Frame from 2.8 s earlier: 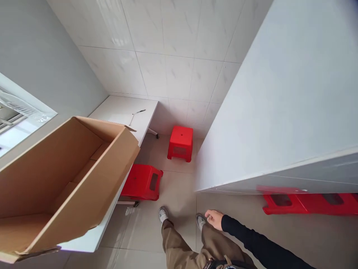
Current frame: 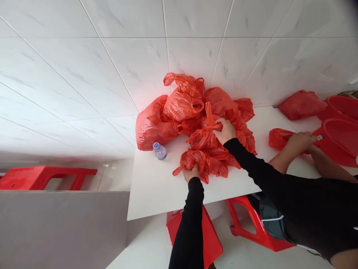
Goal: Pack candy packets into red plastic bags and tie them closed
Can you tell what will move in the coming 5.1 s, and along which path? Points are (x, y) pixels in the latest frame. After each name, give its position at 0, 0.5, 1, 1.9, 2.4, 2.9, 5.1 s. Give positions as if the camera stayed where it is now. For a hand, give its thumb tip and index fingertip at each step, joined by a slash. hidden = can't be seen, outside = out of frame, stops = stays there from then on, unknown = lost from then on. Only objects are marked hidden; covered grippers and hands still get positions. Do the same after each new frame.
small red plastic bag bundle: (195, 161) (177, 184) (177, 176) (169, 186) (175, 180) (178, 182) hidden
small tied red plastic bag: (207, 137) (201, 144) (211, 149) (211, 149) (211, 149) (205, 155) hidden
left hand: (193, 163)/(189, 163) (169, 186)/(169, 188) (179, 178)/(173, 180) (166, 189)/(161, 190) (178, 176)/(167, 179) (174, 181)/(169, 181) unknown
right hand: (212, 128)/(215, 124) (203, 144)/(203, 138) (189, 200)/(183, 188) (189, 170)/(186, 167) (197, 169)/(192, 157) (203, 154)/(204, 148) unknown

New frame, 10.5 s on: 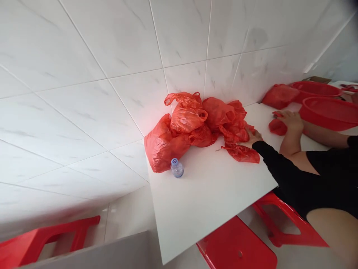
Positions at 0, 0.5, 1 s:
bunch of tied red plastic bags: hidden (215, 163) (211, 172)

